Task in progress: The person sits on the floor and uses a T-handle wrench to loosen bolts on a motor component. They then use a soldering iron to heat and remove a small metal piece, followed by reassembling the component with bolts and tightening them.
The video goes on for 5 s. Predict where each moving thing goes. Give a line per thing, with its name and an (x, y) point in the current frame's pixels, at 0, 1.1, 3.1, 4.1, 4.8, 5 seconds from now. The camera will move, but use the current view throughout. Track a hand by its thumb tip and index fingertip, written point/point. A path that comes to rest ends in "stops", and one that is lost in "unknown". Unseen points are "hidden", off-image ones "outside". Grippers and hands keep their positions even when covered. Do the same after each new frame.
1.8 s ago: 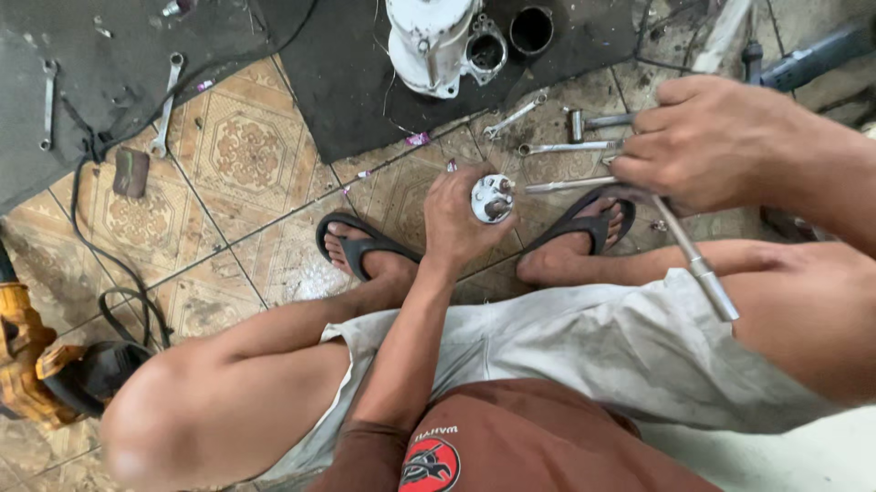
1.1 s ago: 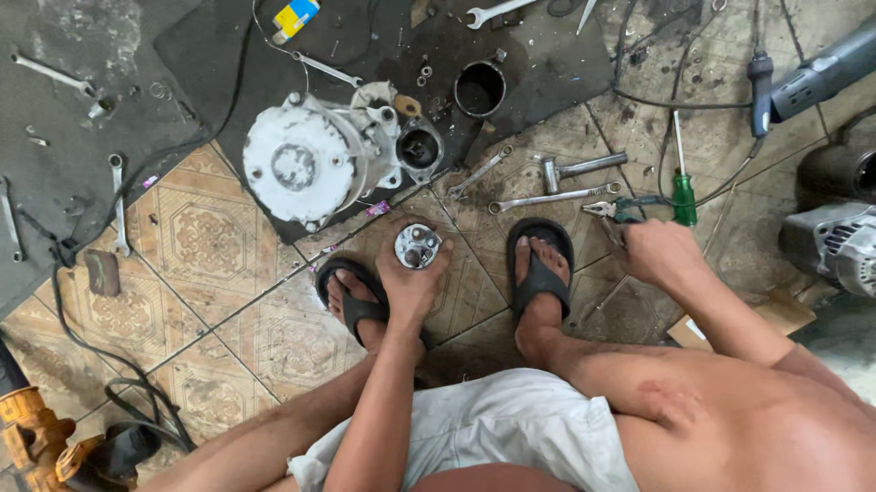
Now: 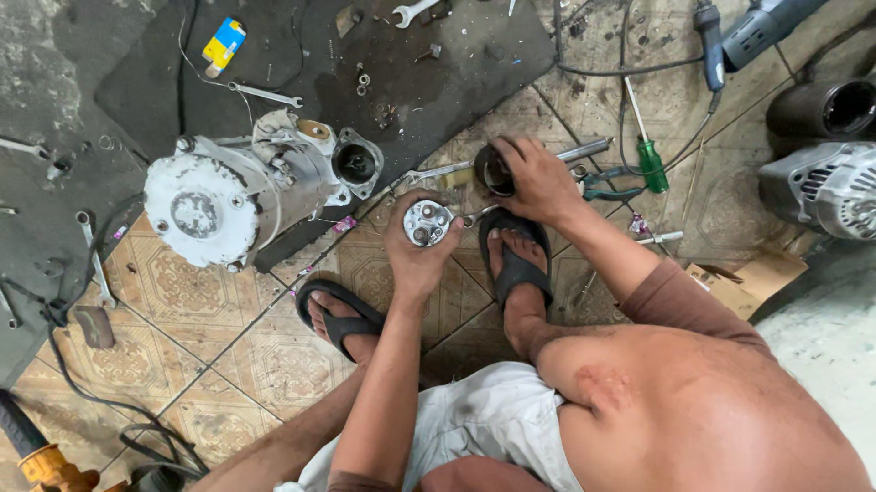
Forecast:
white-capped starter solenoid: (427, 224) (424, 125) (367, 226) stops
black cylindrical metal sleeve: (497, 169) hidden (374, 201) stops
dark-handled soldering iron: (709, 30) (709, 30) hidden (505, 173) (467, 175) (458, 179)
left hand: (465, 209)/(438, 182) (454, 125)/(446, 67) (348, 242)/(347, 232) (331, 272)/(326, 257) (274, 289)/(267, 270) (271, 281)/(265, 261)
right hand: (496, 198)/(497, 137) (474, 168)/(488, 113) unknown

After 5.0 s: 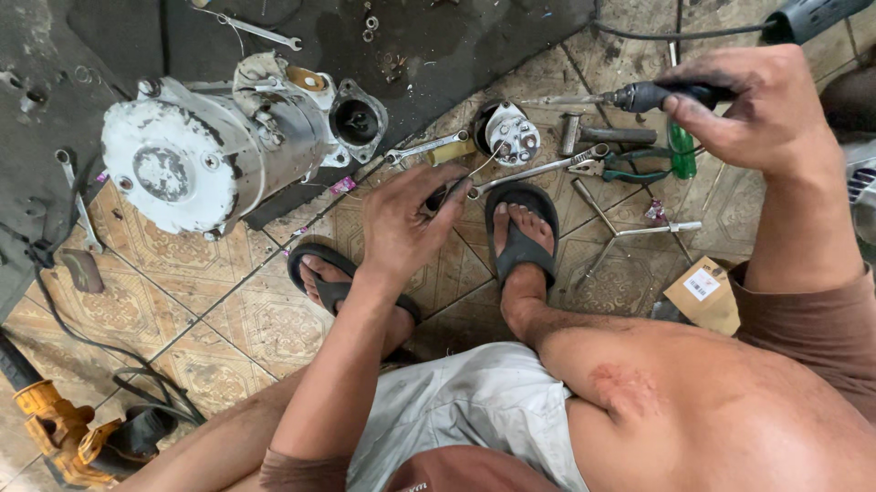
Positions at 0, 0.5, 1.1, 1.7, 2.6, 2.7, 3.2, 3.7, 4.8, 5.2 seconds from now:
dark-handled soldering iron: (649, 97) (637, 113) (613, 116) (610, 133) (614, 171) (617, 174) (605, 204) (582, 208) (569, 210) (571, 201)
small spool of solder wire: (441, 197) (435, 202) (410, 181) (409, 190) (421, 210) (422, 211) (417, 223) (412, 229) (403, 234) (399, 231)
left hand: (463, 193)/(459, 170) (459, 196)/(456, 175) (435, 175)/(432, 160) (436, 183)/(431, 168) (446, 204)/(440, 185) (448, 205)/(442, 188) (443, 216)/(437, 198) (435, 225)/(429, 207) (428, 227)/(422, 209) (425, 225)/(417, 207)
right hand: (667, 102)/(672, 79) (663, 115)/(666, 87) (646, 116)/(647, 90) (645, 128)/(646, 106) (655, 153)/(661, 129) (657, 156)/(663, 129) (660, 173)/(652, 141) (647, 176)/(636, 141) (638, 176)/(633, 141) (639, 170)/(635, 136)

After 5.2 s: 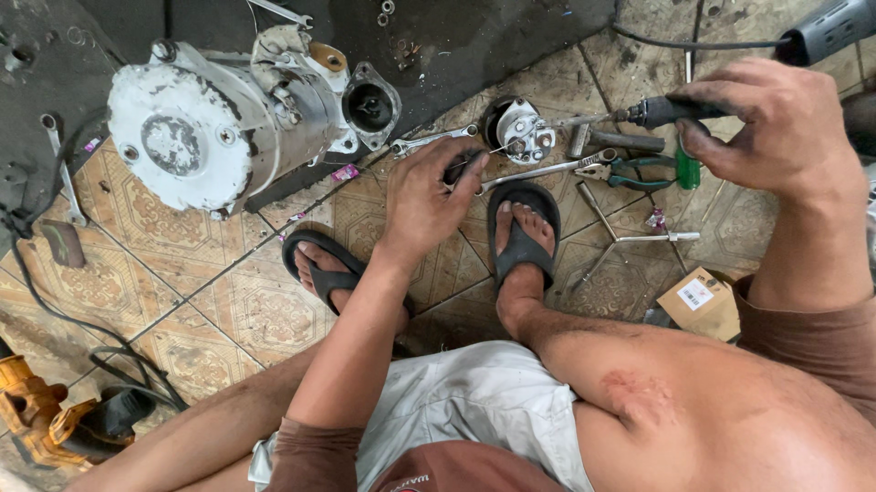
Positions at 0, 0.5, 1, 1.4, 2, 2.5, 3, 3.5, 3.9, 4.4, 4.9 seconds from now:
dark-handled soldering iron: (662, 111) (668, 110) (662, 93) (669, 84) (677, 69) (684, 70) (680, 76) (676, 77) (675, 79) stops
small spool of solder wire: (457, 168) (459, 172) (459, 171) (462, 164) (476, 156) (484, 154) (481, 155) (479, 155) (479, 155) (478, 154) (470, 156)
left hand: (483, 163)/(476, 146) (485, 164)/(478, 149) (483, 165)/(478, 149) (488, 157)/(484, 140) (501, 151)/(497, 134) (510, 148)/(503, 131) (505, 147)/(499, 130) (505, 147)/(497, 131) (503, 149)/(497, 131) (503, 146)/(497, 128) (494, 146)/(489, 130)
right hand: (686, 124)/(687, 89) (693, 123)/(692, 89) (696, 103)/(692, 75) (701, 89)/(697, 62) (705, 73)/(700, 48) (718, 76)/(713, 48) (712, 84)/(710, 55) (708, 85)/(705, 60) (707, 86)/(699, 60) stops

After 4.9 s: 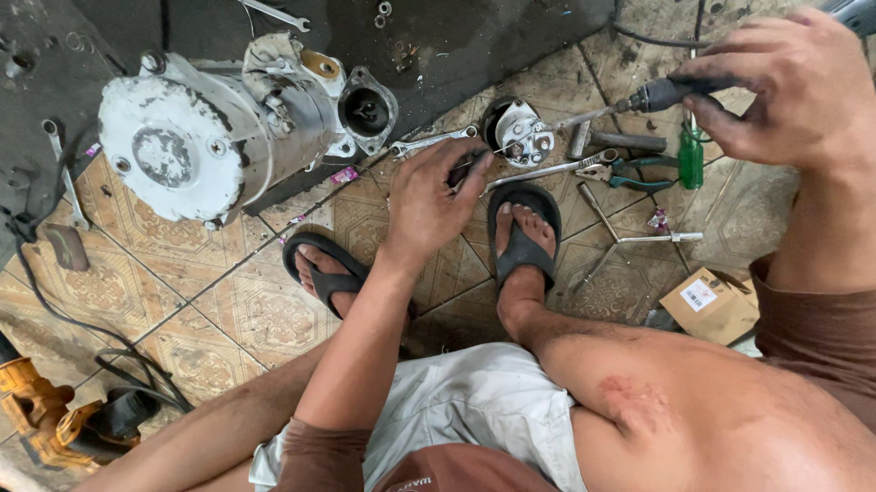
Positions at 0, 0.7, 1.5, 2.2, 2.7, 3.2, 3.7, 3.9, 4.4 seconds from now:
dark-handled soldering iron: (664, 94) (652, 87) (648, 74) (647, 72) stops
small spool of solder wire: (461, 171) (451, 165) (435, 157) (432, 156) (436, 152) (435, 149) (435, 151) (434, 149) (426, 150)
left hand: (486, 161)/(481, 145) (475, 157)/(472, 140) (458, 149)/(455, 131) (456, 149)/(453, 130) (462, 143)/(457, 125) (461, 140)/(457, 125) (460, 143)/(454, 123) (458, 141)/(452, 122) (451, 141)/(445, 121)
right hand: (696, 101)/(690, 75) (683, 96)/(674, 66) (680, 85)/(673, 53) (681, 82)/(673, 51) (680, 81)/(675, 54) (676, 80)/(670, 48) (672, 82)/(662, 50) (673, 79)/(663, 48) (686, 77)/(674, 43)

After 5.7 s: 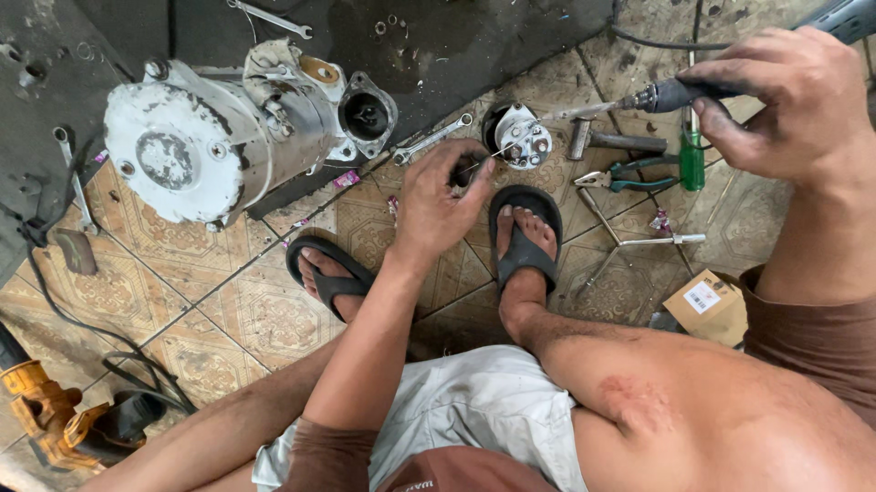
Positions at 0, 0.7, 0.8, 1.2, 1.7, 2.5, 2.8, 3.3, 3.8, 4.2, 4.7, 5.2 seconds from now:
dark-handled soldering iron: (671, 96) (666, 103) (665, 106) (658, 112) (660, 108) (703, 95) (693, 125) (686, 147) (682, 134) (687, 154) (691, 168) (684, 168)
small spool of solder wire: (464, 172) (467, 176) (467, 176) (468, 180) (471, 173) (449, 164) (449, 162) (462, 121) (458, 104) (466, 116) (471, 119) (479, 122)
left hand: (489, 166)/(480, 149) (493, 168)/(487, 153) (494, 169)/(486, 153) (492, 171)/(484, 152) (495, 167)/(489, 148) (471, 156)/(464, 138) (462, 166)/(468, 135) (491, 193)/(502, 108) (478, 177)/(511, 99) (485, 181)/(518, 112) (488, 182)/(503, 113) (515, 171)/(494, 116)
right hand: (702, 103)/(702, 77) (692, 110)/(690, 81) (693, 113)/(689, 80) (685, 122)/(678, 93) (688, 119)/(680, 90) (735, 106)/(737, 80) (725, 134)/(732, 112) (705, 157)/(706, 141) (700, 149)/(705, 130) (700, 167)/(705, 147) (700, 182)/(703, 160) (693, 180)/(696, 160)

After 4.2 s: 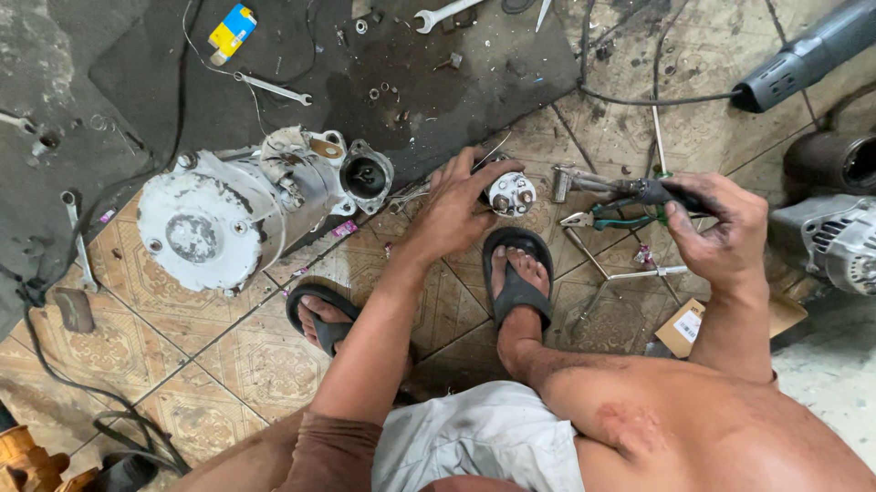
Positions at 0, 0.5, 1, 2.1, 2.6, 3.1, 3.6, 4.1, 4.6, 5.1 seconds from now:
dark-handled soldering iron: (657, 193) (662, 203) (657, 203) (621, 254) (607, 273) (608, 275) (611, 278) (614, 278) stops
small spool of solder wire: (474, 168) (478, 170) (484, 172) (455, 267) (485, 279) (503, 292) (514, 289) (519, 290) (524, 290) (527, 287)
left hand: (492, 220)/(517, 164) (494, 222)/(504, 165) (516, 211)/(496, 167) (469, 258)/(463, 255) (501, 268)/(487, 267) (521, 284)/(507, 278) (527, 291)/(516, 280) (532, 287)/(521, 279) (536, 288)/(525, 280) (539, 286)/(528, 276)
right hand: (669, 203)/(671, 187) (671, 214)/(671, 196) (665, 213)/(666, 196) (635, 270)/(639, 248) (616, 289)/(624, 267) (619, 292)/(630, 270) (622, 296)/(630, 272) (625, 296)/(634, 273) stops

